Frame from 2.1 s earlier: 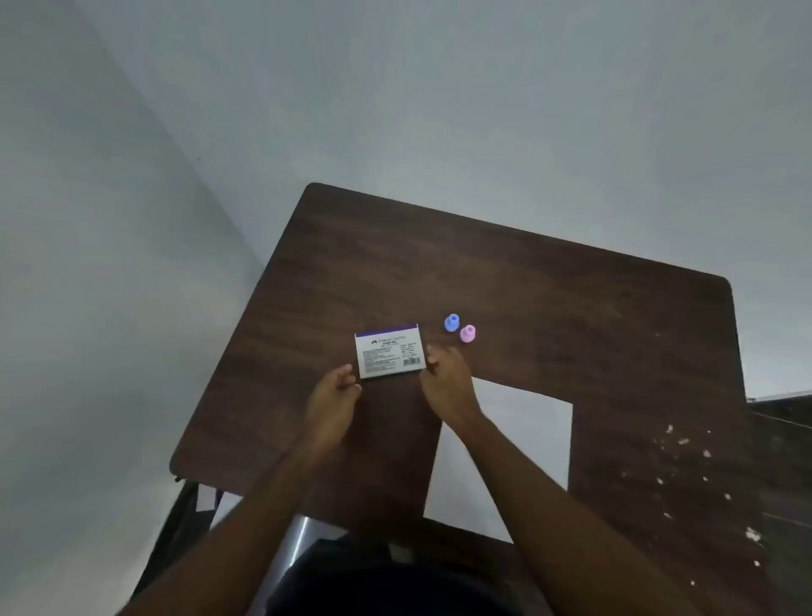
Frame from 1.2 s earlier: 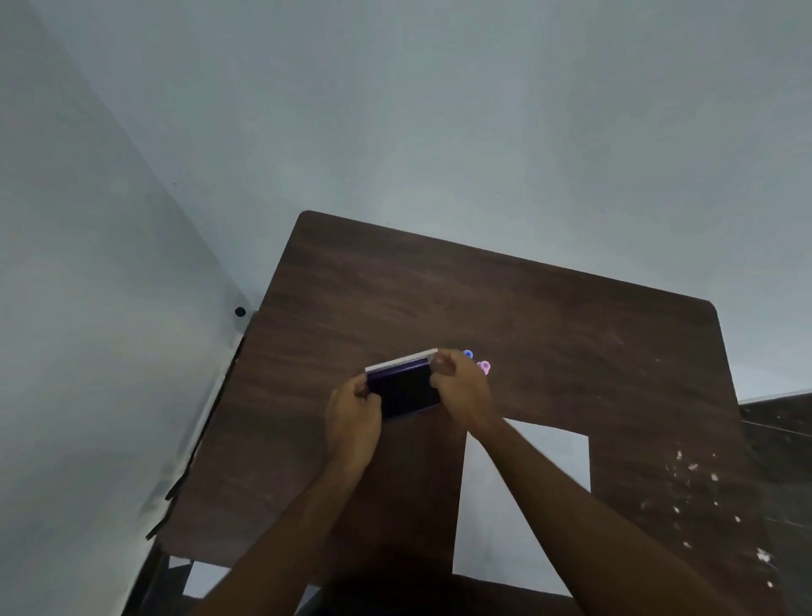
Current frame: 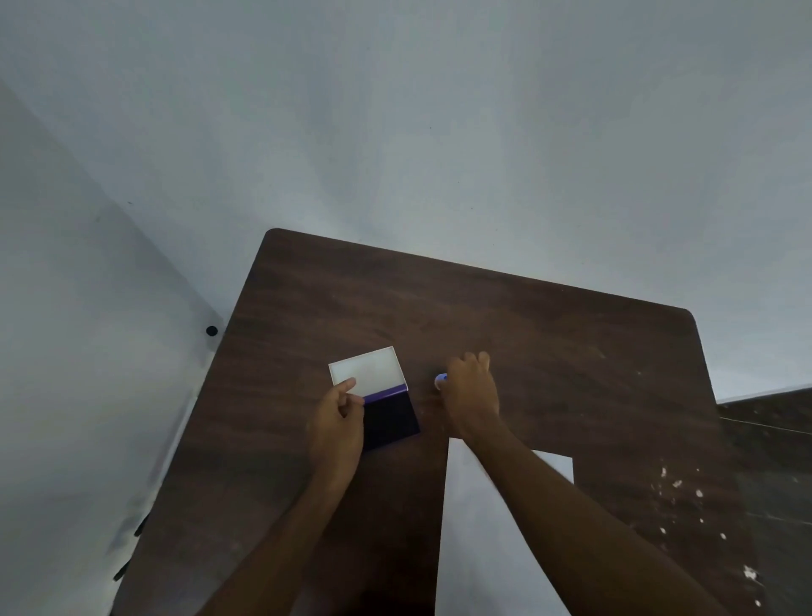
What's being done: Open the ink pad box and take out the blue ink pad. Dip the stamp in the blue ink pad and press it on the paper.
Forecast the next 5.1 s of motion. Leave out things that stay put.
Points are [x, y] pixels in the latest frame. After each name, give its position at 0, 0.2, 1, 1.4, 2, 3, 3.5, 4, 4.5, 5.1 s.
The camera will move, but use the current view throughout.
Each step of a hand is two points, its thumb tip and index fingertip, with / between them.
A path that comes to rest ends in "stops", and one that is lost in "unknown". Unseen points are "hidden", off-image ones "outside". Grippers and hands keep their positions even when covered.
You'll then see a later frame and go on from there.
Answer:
small blue stamp: [441, 380] [440, 378] [411, 391] [406, 396] [408, 388] [410, 378] [408, 381] [409, 380] [409, 385] [413, 389]
round blue stamp cap: hidden hidden [400, 390] [399, 395] [342, 407] hidden hidden hidden hidden hidden
left hand: [355, 400]/[354, 379] [360, 404]/[362, 387] [399, 394]/[394, 384] [399, 402]/[390, 386] [345, 413]/[338, 396] [398, 402]/[377, 367] [401, 402]/[376, 372] [402, 407]/[376, 377] [407, 407]/[379, 375] [415, 407]/[389, 376]
right hand: [439, 374]/[448, 372] [438, 378]/[441, 377] [411, 394]/[404, 388] [410, 394]/[401, 391] [416, 392]/[398, 382] [420, 381]/[399, 369] [414, 382]/[392, 370] stops

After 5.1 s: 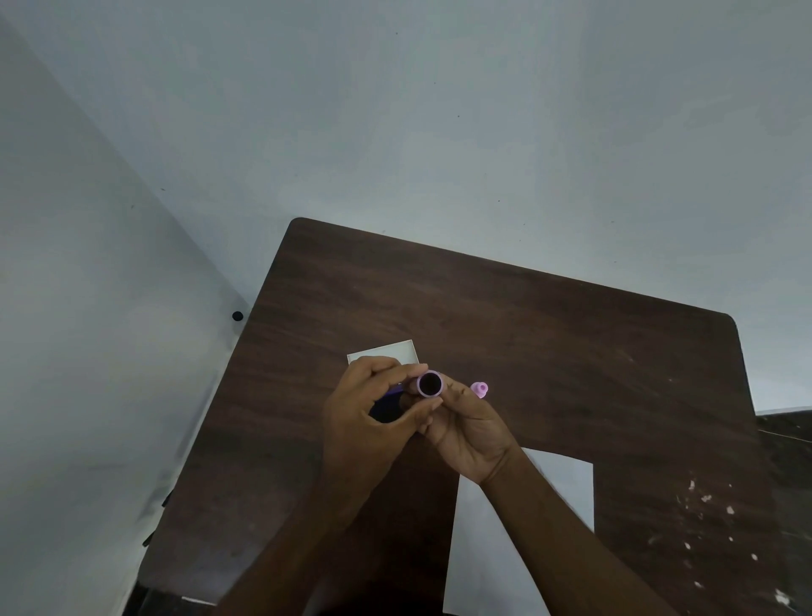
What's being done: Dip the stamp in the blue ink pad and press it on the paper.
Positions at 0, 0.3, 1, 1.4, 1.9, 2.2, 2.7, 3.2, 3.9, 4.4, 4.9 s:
small blue stamp: [430, 385] [429, 385] [408, 394] [386, 410] [374, 409] [372, 407] [483, 452] [478, 449] [477, 447] [475, 447] [490, 475]
left hand: [431, 404]/[406, 371] [429, 403]/[404, 373] [412, 412]/[393, 382] [382, 455]/[348, 387] [380, 446]/[359, 388] [383, 443]/[360, 389] [440, 485]/[439, 457] [471, 509]/[462, 466] [470, 506]/[460, 462] [470, 505]/[460, 461] [470, 505]/[465, 450]
right hand: [428, 380]/[405, 367] [428, 382]/[405, 368] [419, 393]/[397, 387] [381, 411]/[388, 412] [368, 433]/[381, 405] [365, 412]/[374, 406] [477, 455]/[485, 462] [465, 446]/[481, 450] [465, 445]/[480, 448] [463, 443]/[475, 447] [474, 469]/[492, 476]

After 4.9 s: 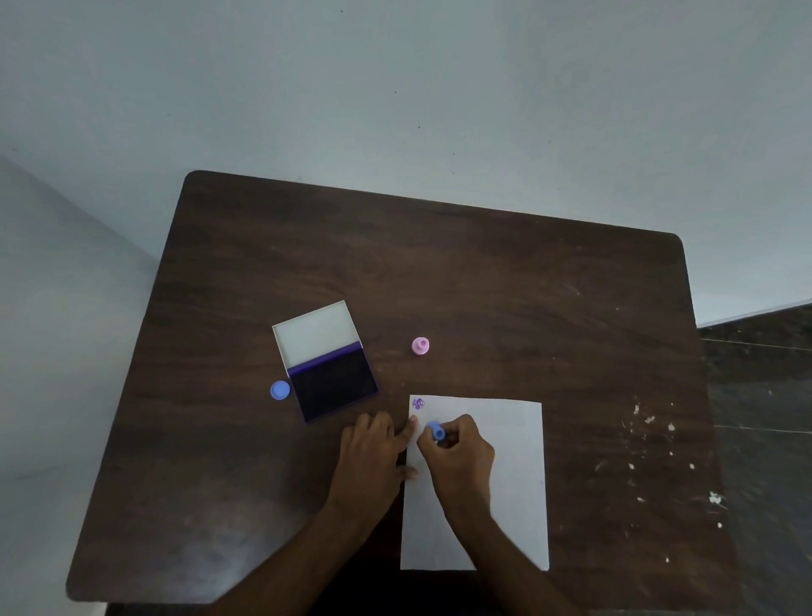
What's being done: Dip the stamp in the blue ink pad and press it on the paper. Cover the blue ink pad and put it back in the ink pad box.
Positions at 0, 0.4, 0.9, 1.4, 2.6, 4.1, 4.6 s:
small blue stamp: [436, 432] [439, 426] [388, 403] [329, 383] [327, 379] [314, 388] [313, 388]
round blue stamp cap: [279, 390] [279, 390] [279, 390] [279, 389] [281, 393] [303, 390] [302, 391]
left hand: [420, 463]/[411, 409] [421, 469]/[413, 419] [332, 436]/[320, 412] [289, 398]/[265, 371] [289, 397]/[284, 377] [302, 405]/[297, 381] [303, 404]/[297, 381]
right hand: [420, 428]/[439, 432] [424, 422]/[442, 427] [383, 406]/[394, 398] [332, 383]/[335, 369] [329, 380]/[332, 368] [316, 390]/[320, 376] [314, 391]/[318, 377]

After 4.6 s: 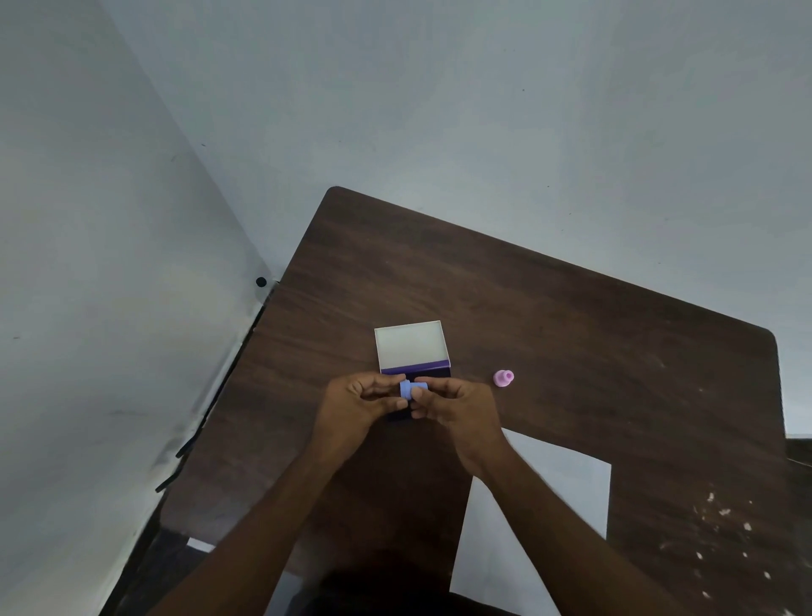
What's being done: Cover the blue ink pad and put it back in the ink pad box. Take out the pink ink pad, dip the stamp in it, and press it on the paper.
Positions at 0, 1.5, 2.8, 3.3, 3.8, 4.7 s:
small blue stamp: [417, 390] [483, 362] stops
round blue stamp cap: [405, 390] [475, 364] [483, 368] stops
small pink stamp: [504, 377] [504, 377] [505, 376] [467, 386] [444, 386] [436, 378]
round pink stamp cap: [501, 382] hidden [499, 379] [452, 385] [430, 386] [379, 377]
left hand: [404, 402]/[406, 380] [438, 398]/[433, 375] [449, 392]/[448, 383] [443, 381]/[442, 371] [429, 389]/[428, 370] [383, 386]/[379, 356]
right hand: [414, 393]/[416, 382] [479, 359]/[486, 353] [495, 374]/[503, 381] [459, 386]/[460, 378] [441, 385]/[439, 379] [443, 384]/[432, 374]

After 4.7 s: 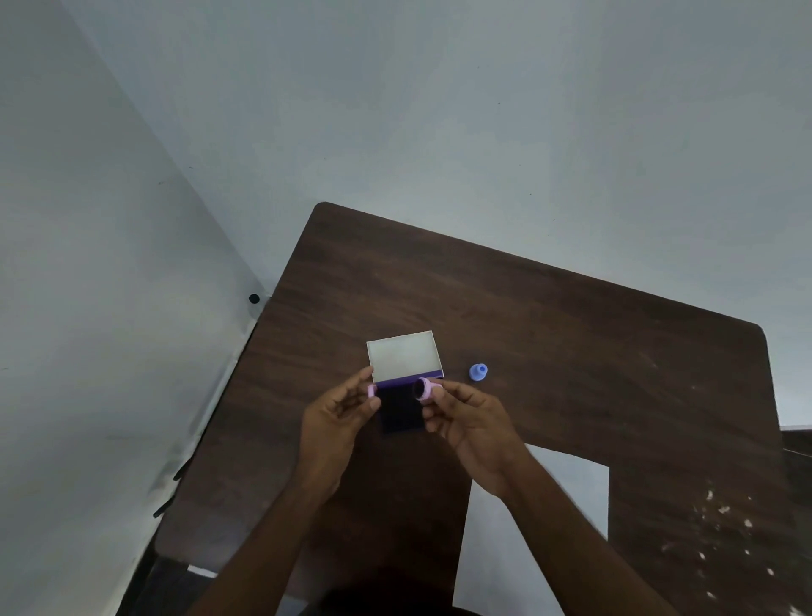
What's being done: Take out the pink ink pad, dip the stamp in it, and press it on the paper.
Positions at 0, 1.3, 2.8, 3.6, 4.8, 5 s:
small pink stamp: [428, 390] [440, 402] [461, 409] [513, 453] [507, 448] [507, 449]
round pink stamp cap: [372, 391] hidden hidden [365, 412] stops
left hand: [377, 399]/[371, 369] [411, 443]/[390, 380] [424, 435]/[404, 383] [492, 472]/[482, 429] stops
right hand: [436, 395]/[424, 385] [436, 400]/[436, 400] [460, 419]/[463, 406] [504, 447]/[515, 454] [497, 444]/[509, 454] [495, 446]/[507, 454]

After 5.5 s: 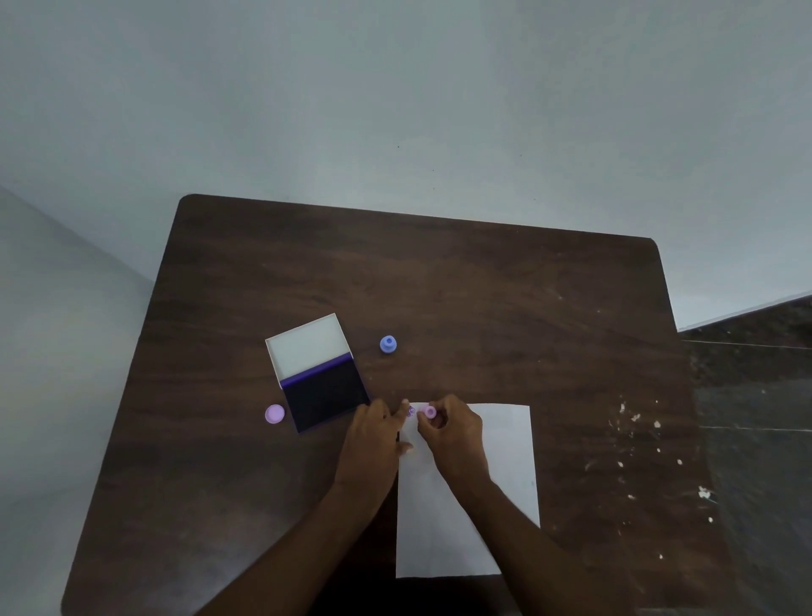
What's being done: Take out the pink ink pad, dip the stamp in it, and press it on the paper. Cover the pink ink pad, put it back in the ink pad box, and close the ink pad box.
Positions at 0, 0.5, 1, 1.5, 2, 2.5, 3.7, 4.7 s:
small pink stamp: [430, 411] [449, 444] [380, 439] [335, 424] [334, 422] [313, 420] [317, 415] [408, 356]
round pink stamp cap: [274, 414] [274, 414] [274, 414] [274, 414] [265, 414] [293, 429] [305, 419] [403, 359]
left hand: [414, 440]/[404, 396] [416, 441]/[403, 392] [326, 448]/[318, 427] [276, 430]/[258, 405] [269, 412]/[263, 402] [297, 439]/[292, 411] [307, 429]/[301, 415] [368, 377]/[368, 378]
right hand: [420, 410]/[433, 415] [440, 437]/[444, 444] [374, 437]/[382, 437] [334, 425]/[339, 417] [332, 425]/[338, 415] [309, 426]/[319, 409] [311, 422]/[321, 415] [406, 348]/[409, 354]

